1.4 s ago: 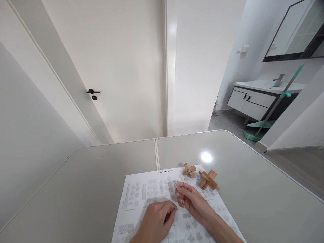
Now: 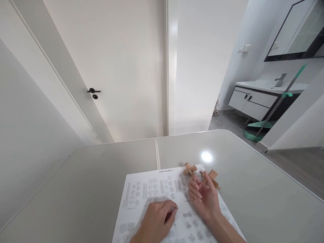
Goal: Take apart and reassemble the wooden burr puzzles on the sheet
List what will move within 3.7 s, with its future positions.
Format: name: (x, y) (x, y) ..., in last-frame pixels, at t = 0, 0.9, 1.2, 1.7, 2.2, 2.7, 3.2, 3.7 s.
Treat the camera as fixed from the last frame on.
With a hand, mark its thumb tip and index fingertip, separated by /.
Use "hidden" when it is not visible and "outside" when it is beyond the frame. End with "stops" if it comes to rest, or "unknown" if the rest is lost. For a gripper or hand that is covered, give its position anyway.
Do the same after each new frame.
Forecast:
larger wooden cross burr puzzle: (210, 179) (209, 177) (211, 178) (213, 176) (211, 173) (179, 197) (167, 196) (168, 196)
left hand: (173, 210)/(177, 214) (174, 210)/(177, 214) (173, 211)/(177, 214) (173, 212)/(177, 214) (173, 211)/(177, 214) (166, 199)/(167, 185) (172, 214)/(167, 184) (176, 220)/(167, 185)
right hand: (204, 171)/(197, 181) (211, 171)/(207, 181) (216, 173)/(212, 188) (217, 173)/(217, 186) (201, 175)/(208, 190) (182, 218)/(178, 224) (172, 203)/(175, 216) (173, 200)/(177, 215)

